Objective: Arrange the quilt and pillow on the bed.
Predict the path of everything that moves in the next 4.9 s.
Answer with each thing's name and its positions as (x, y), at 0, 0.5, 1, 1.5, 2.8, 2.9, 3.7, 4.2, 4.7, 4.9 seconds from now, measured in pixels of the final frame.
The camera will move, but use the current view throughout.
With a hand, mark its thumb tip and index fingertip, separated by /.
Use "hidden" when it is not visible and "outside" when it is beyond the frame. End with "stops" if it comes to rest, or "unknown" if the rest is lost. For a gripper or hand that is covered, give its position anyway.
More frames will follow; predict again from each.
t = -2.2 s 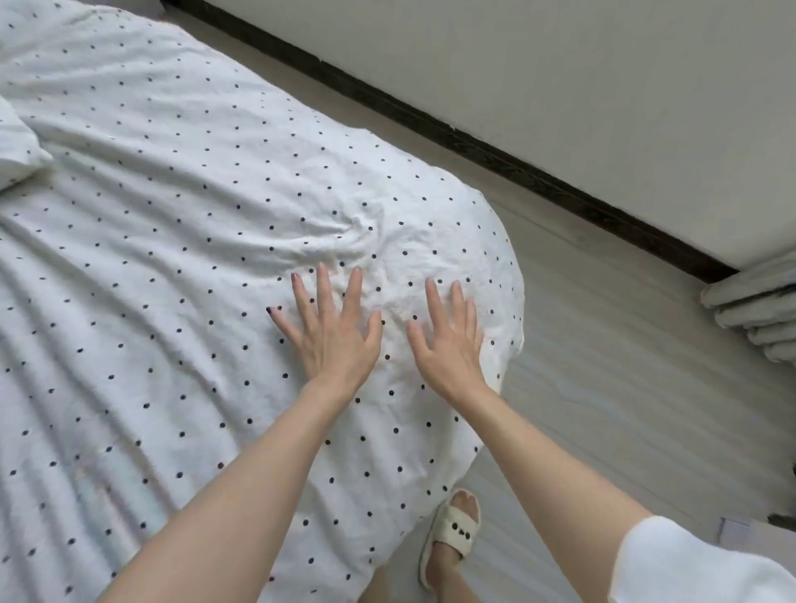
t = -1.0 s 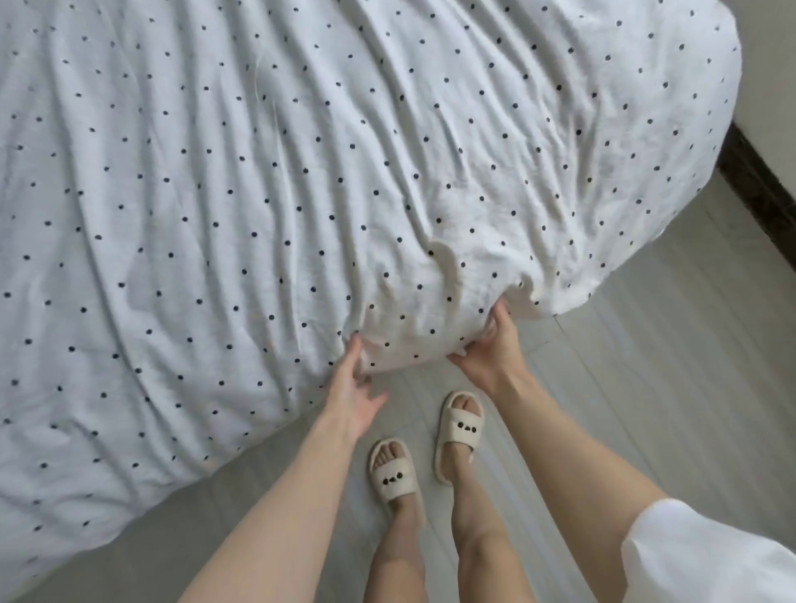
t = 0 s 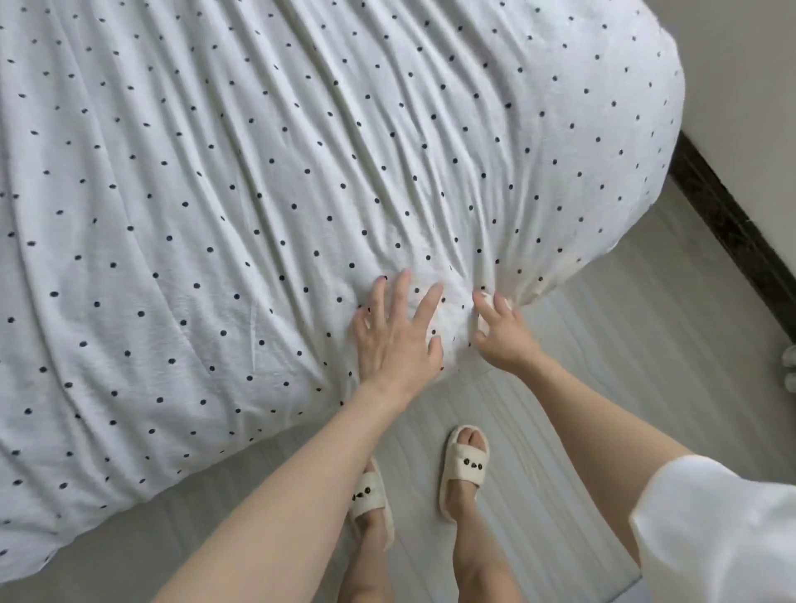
white polka-dot quilt with lilac underside: (274, 205) (391, 140) (432, 75) (410, 17) (487, 4) outside outside outside outside outside
left hand: (429, 337)/(426, 299) (565, 230)/(567, 179) (602, 152)/(587, 141) (583, 63)/(567, 32) (628, 48)/(605, 34) (618, 18)/(600, 11) outside outside outside outside
right hand: (479, 326)/(479, 304) (627, 212)/(578, 215) (667, 169)/(682, 163) (625, 64)/(609, 85) (676, 96)/(665, 109) (679, 82)/(670, 94) outside outside outside outside

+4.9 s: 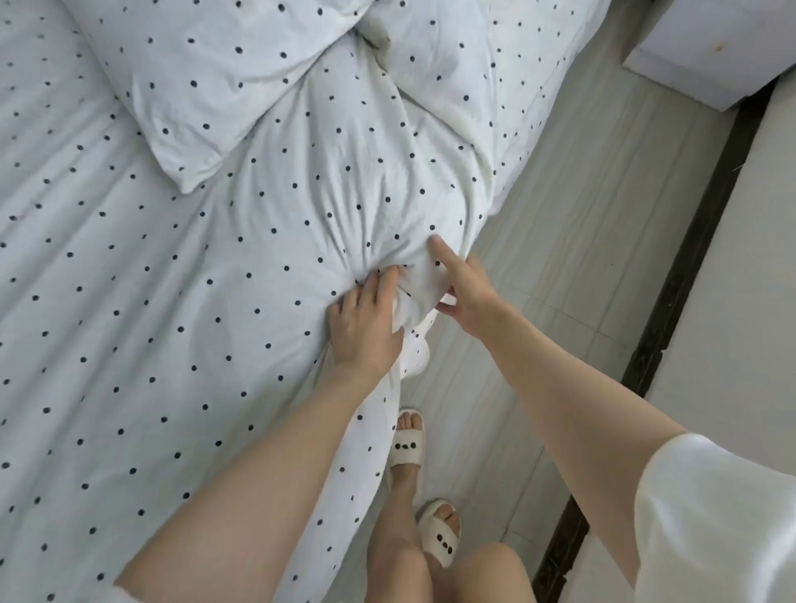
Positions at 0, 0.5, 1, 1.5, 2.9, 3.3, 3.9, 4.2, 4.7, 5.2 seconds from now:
white polka-dot quilt with lilac underside: (199, 336) (203, 339) (233, 356) (235, 347) outside outside outside outside outside outside
left hand: (397, 325)/(391, 265) (438, 275)/(442, 265) (413, 305)/(407, 260) (415, 300)/(409, 253) outside outside outside outside outside outside
right hand: (427, 237)/(442, 254) (470, 183)/(476, 182) (532, 249)/(530, 198) (482, 255)/(466, 226) outside outside outside outside outside outside

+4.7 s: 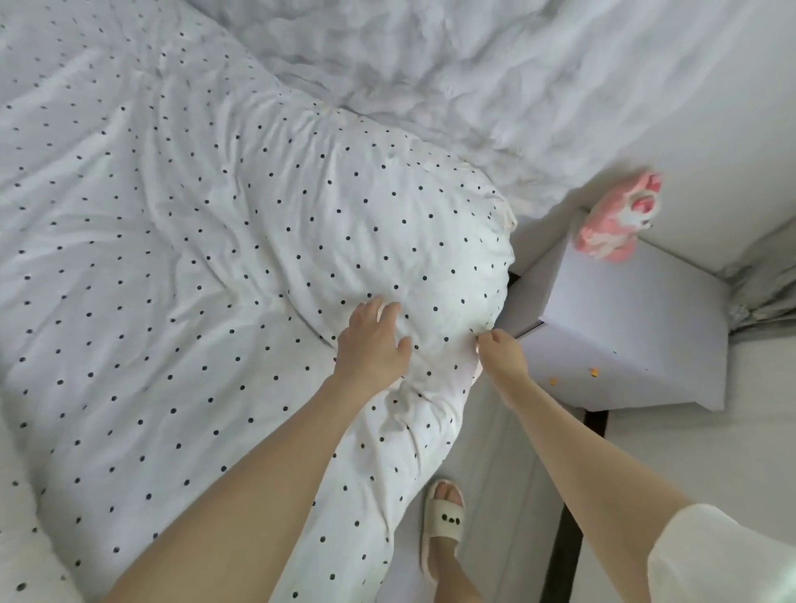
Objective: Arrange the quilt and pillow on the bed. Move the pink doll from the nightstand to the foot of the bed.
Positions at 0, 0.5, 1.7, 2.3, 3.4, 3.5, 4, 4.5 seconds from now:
white polka-dot quilt with lilac underside: (211, 286) (275, 221) (175, 252) (157, 347) outside stops
white polka-dot pillow: (19, 547) (19, 547) (19, 547) (19, 547) (19, 547) outside outside outside
left hand: (403, 332)/(393, 301) (466, 234)/(442, 203) (371, 257)/(360, 269) (154, 506)/(76, 506) outside outside outside outside
right hand: (484, 340)/(474, 347) (500, 223)/(512, 217) (448, 347)/(448, 331) (322, 399)/(287, 375) outside outside/(10, 451) outside outside

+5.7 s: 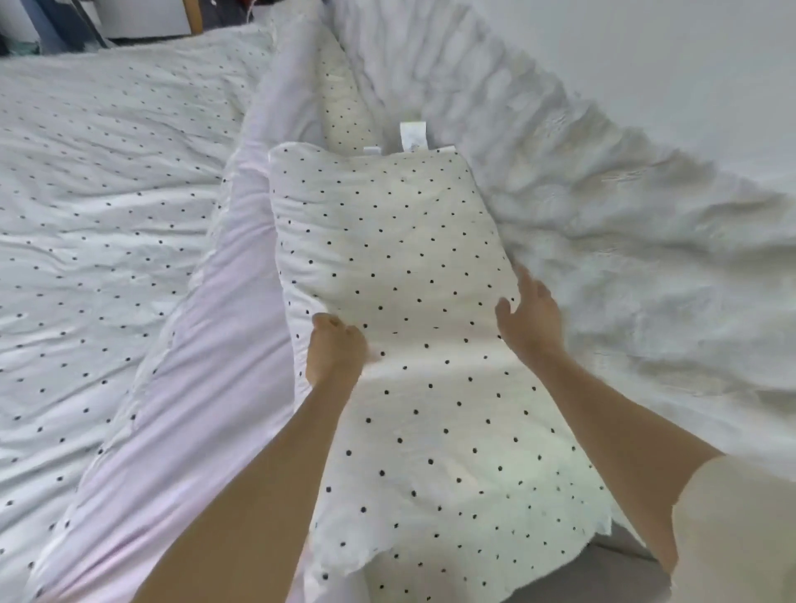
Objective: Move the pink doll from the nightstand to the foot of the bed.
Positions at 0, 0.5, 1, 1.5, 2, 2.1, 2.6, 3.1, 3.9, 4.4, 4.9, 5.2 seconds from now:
white polka-dot pillow: (417, 342) (410, 322) (401, 308) (388, 286) (390, 262) (388, 259) (392, 276) (404, 299) (409, 338) (406, 336) (400, 306) (391, 286)
left hand: (343, 331)/(338, 329) (425, 293)/(422, 260) (388, 248)/(388, 232) (364, 221)/(357, 194) (373, 197)/(368, 197) (382, 167)/(383, 178) (377, 245)/(370, 224) (389, 264)/(382, 236) (366, 312)/(368, 294) (287, 315)/(281, 290) (289, 255)/(284, 235) (302, 212)/(289, 189)
right hand: (506, 298)/(527, 264) (460, 334)/(461, 311) (436, 285)/(438, 263) (411, 207)/(412, 189) (424, 168)/(429, 182) (405, 211)/(414, 221) (412, 232)/(415, 209) (415, 297)/(417, 271) (403, 355)/(411, 322) (342, 336)/(346, 301) (332, 283)/(326, 258) (348, 240)/(343, 224)

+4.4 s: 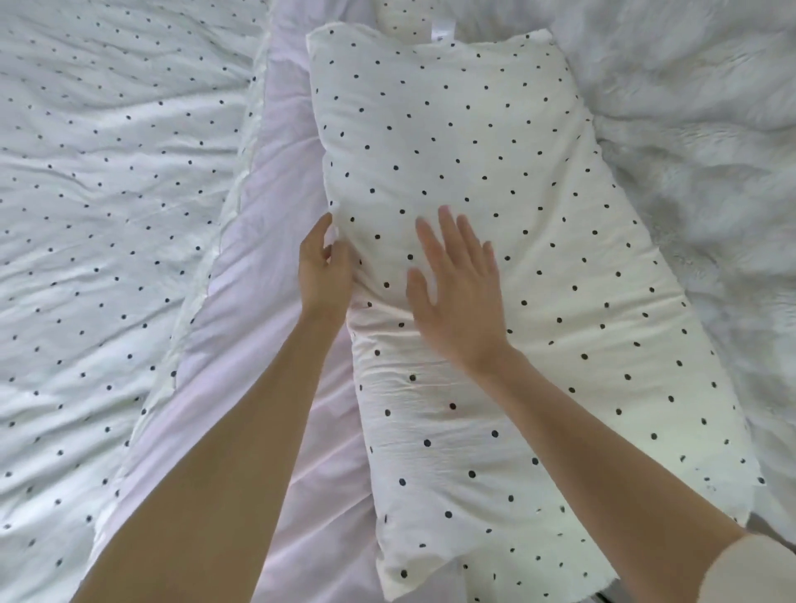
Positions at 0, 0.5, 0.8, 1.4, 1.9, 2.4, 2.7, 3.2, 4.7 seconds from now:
white polka-dot pillow: (498, 274) (485, 234) (469, 209) (468, 196) (463, 197) (478, 211) (496, 234) (509, 273) (631, 226)
left hand: (338, 245)/(328, 214) (337, 166)/(328, 139) (350, 108)/(332, 76) (401, 75)/(387, 52) (430, 74)/(411, 53) (463, 115)/(445, 84) (497, 154)/(478, 116) (519, 302)/(505, 260) (413, 215)/(388, 250)
right hand: (414, 272)/(416, 226) (393, 205)/(383, 171) (412, 147)/(402, 126) (495, 91)/(495, 70) (492, 78)/(488, 60) (518, 125)/(517, 93) (559, 149)/(561, 110) (544, 323)/(538, 283) outside

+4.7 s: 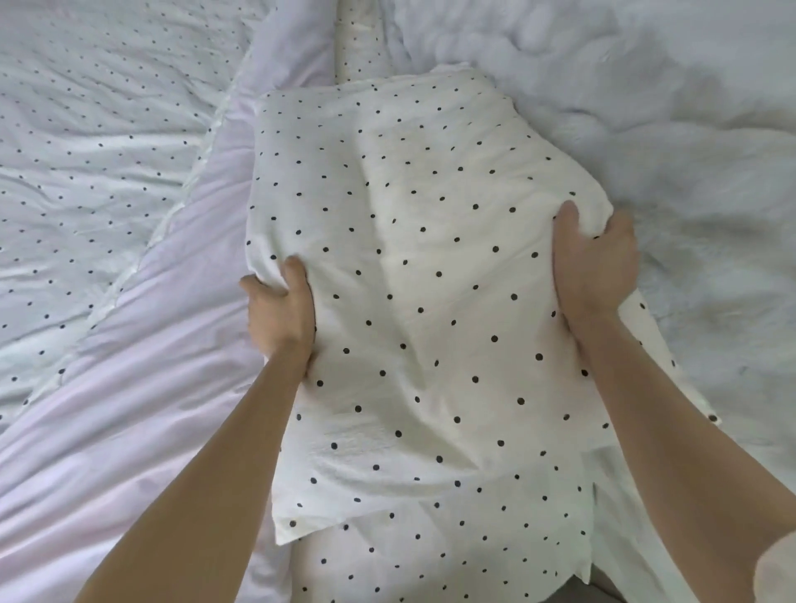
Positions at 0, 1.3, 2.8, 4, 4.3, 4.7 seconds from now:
white polka-dot quilt with lilac underside: (112, 236) (45, 244) (127, 189) outside outside (80, 374)
white polka-dot pillow: (429, 292) (394, 266) (419, 243) (446, 229) stops
left hand: (285, 259)/(272, 285) (58, 279)/(43, 264) (337, 188)/(287, 182) (77, 393)/(45, 403) (204, 349)/(190, 334) (445, 348)/(417, 308)
right hand: (573, 201)/(591, 224) (268, 294)/(265, 263) (460, 157)/(481, 126) (199, 406)/(210, 376) (237, 381)/(230, 384) (483, 411)/(455, 415)

